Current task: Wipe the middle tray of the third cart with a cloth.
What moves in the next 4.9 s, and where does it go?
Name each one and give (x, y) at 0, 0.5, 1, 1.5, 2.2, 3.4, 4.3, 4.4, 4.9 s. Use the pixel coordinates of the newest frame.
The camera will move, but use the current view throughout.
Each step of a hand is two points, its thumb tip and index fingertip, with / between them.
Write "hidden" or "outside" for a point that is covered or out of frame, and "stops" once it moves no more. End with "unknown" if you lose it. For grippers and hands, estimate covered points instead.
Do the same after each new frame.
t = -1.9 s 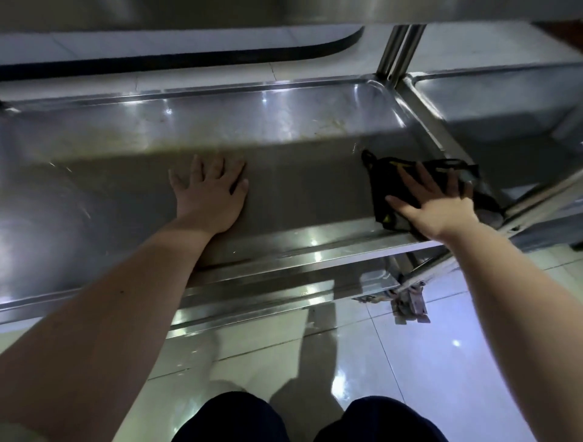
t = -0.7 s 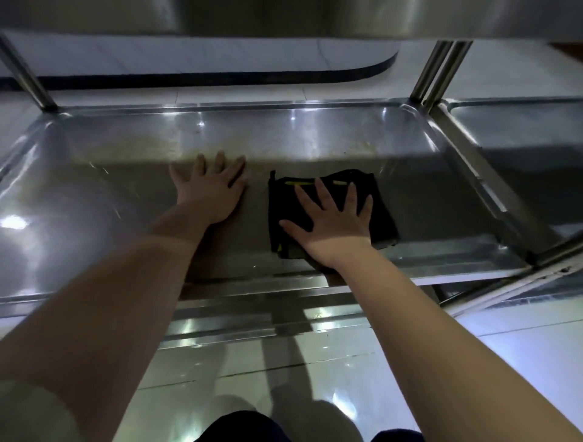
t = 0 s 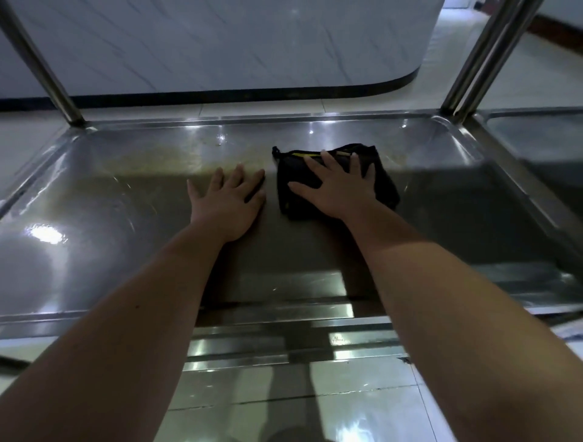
black cloth with yellow stripe: (333, 180) (375, 180) (455, 185) (330, 216) (327, 232) (487, 250) (231, 207) (226, 186) (210, 261)
left hand: (262, 189)/(261, 166) (260, 188)/(261, 165) (265, 192)/(259, 165) (264, 192)/(258, 166) (261, 194)/(255, 168) (267, 199)/(258, 172) (268, 209)/(254, 171) (257, 184)/(242, 154) (250, 287)/(252, 238)
right hand: (292, 185)/(310, 156) (330, 174)/(351, 151) (409, 180)/(429, 159) (297, 222)/(311, 186) (283, 243)/(303, 203) (444, 256)/(458, 215) (307, 200)/(309, 183) (294, 208)/(303, 183) (295, 207)/(302, 180)

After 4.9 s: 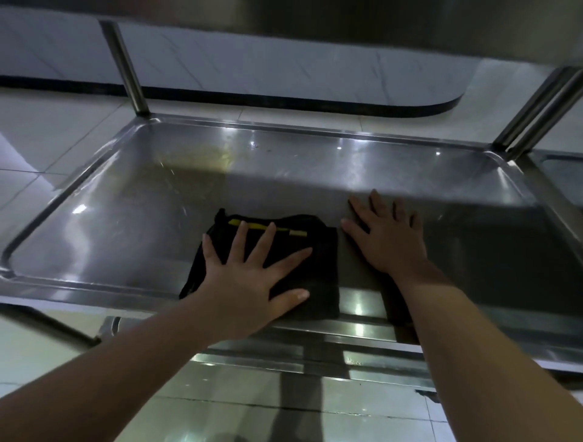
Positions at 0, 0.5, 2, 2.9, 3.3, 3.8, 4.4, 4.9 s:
black cloth with yellow stripe: (266, 264) (308, 177) (232, 229) (204, 176) (161, 234) (192, 178) (127, 256) (94, 252)
left hand: (304, 295)/(306, 247) (340, 187)/(335, 163) (266, 247)/(269, 208) (234, 182)/(231, 155) (192, 252)/(202, 210) (224, 186)/(222, 158) (161, 272)/(171, 224) (153, 258)/(147, 211)
right hand: (343, 222)/(352, 196) (345, 223)/(359, 196) (311, 232)/(325, 200) (259, 217)/(278, 189) (254, 219)/(277, 189) (251, 221)/(274, 190) (217, 219)/(235, 189) (214, 217)/(233, 188)

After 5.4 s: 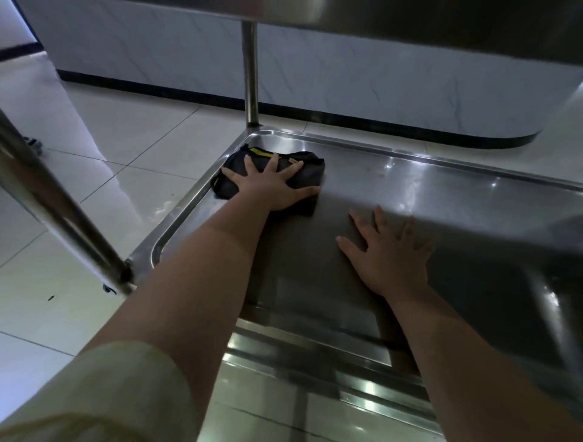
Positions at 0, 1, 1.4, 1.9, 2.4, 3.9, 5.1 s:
black cloth with yellow stripe: (271, 180) (266, 214) (250, 265) (361, 211) (352, 275) (485, 302) outside
left hand: (320, 194)/(300, 164) (318, 231)/(302, 192) (306, 298)/(291, 239) (417, 227)/(394, 192) (397, 316)/(384, 258) (582, 340)/(532, 275) (421, 265)/(409, 232)
right hand: (339, 236)/(355, 209) (339, 235)/(356, 207) (392, 259)/(396, 225) (431, 268)/(435, 230) (426, 260)/(435, 228) (550, 275)/(543, 255) (555, 337)/(541, 285)

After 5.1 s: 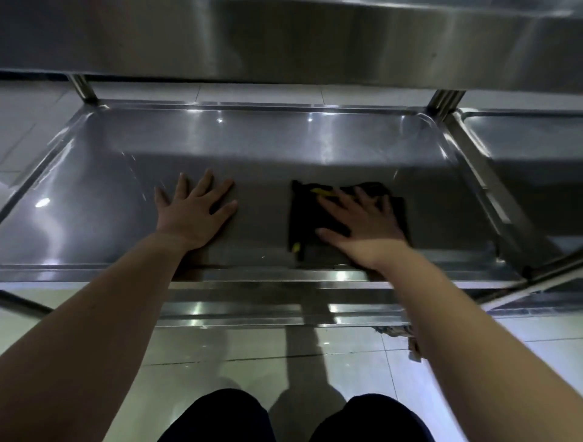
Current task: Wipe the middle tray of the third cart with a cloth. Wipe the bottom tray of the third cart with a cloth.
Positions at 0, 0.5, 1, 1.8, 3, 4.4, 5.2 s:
black cloth with yellow stripe: (346, 222) (308, 191) (419, 167) (371, 208) (304, 245) (359, 293) (332, 294)
left hand: (233, 202)/(229, 177) (226, 201)/(227, 176) (230, 199)/(231, 174) (233, 201)/(234, 178) (298, 287)/(301, 233) (338, 315)/(339, 296) (285, 273)/(285, 255)
right hand: (319, 229)/(320, 196) (276, 192)/(283, 165) (391, 160)/(404, 144) (337, 204)/(351, 181) (316, 285)/(309, 243) (368, 314)/(373, 304) (308, 295)/(314, 270)

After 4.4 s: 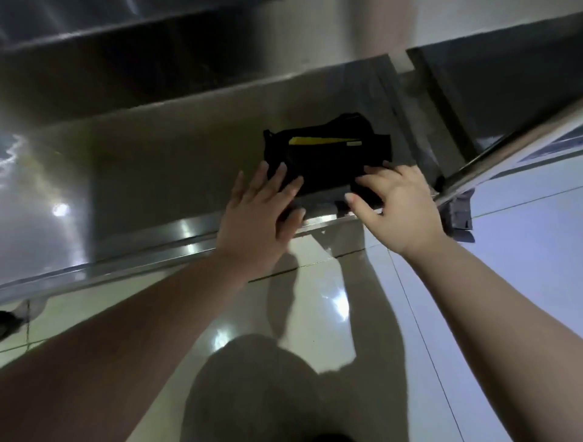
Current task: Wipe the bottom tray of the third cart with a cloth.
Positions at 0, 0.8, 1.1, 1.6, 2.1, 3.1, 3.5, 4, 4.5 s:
black cloth with yellow stripe: (328, 164) (289, 180) (286, 103) (278, 133) (346, 84) (336, 153) (360, 150) (211, 182) (198, 186)
left hand: (297, 208)/(297, 178) (209, 165)/(202, 136) (212, 164)/(203, 133) (211, 165)/(205, 134) (215, 162)/(207, 131) (215, 160)/(207, 133) (129, 190)/(125, 160) stops
right hand: (348, 194)/(355, 178) (246, 189)/(252, 148) (242, 107)/(256, 75) (238, 135)/(243, 102) (309, 88)/(325, 59) (303, 163)/(316, 127) (321, 154)/(339, 121) (173, 195)/(181, 157) (153, 201)/(163, 162)

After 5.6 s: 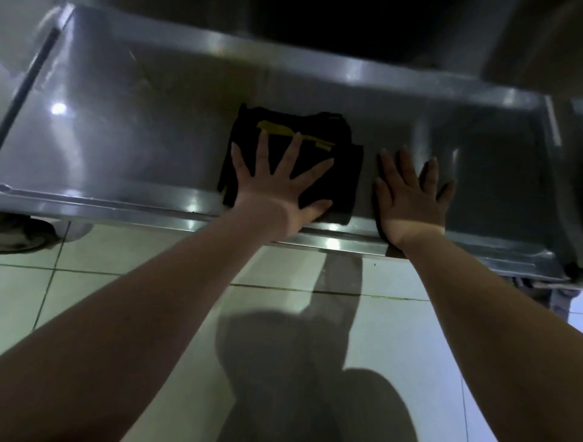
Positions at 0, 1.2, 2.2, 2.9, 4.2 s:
black cloth with yellow stripe: (291, 166) (216, 157) (206, 85) (155, 164) (104, 156)
left hand: (331, 197)/(328, 152) (255, 187)/(254, 142) (247, 109)/(242, 74) (195, 185)/(198, 140) (154, 182)/(147, 140)
right hand: (379, 180)/(384, 150) (323, 168)/(334, 136) (279, 162)/(283, 130) (238, 160)/(239, 130) (232, 161)/(235, 126)

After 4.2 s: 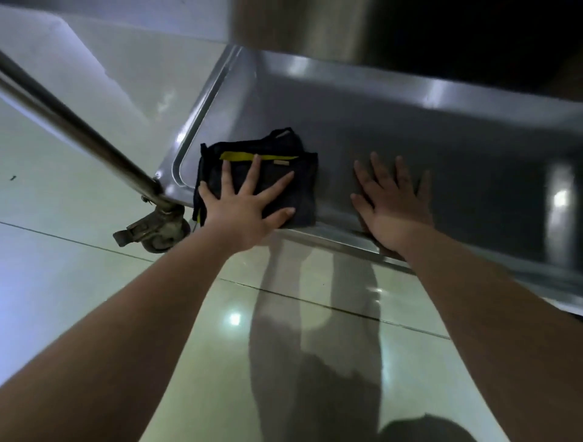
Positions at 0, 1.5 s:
black cloth with yellow stripe: (256, 182) (463, 212)
left hand: (291, 206)/(288, 170) (511, 253)/(500, 204)
right hand: (355, 193)/(359, 160) (582, 257)/outside

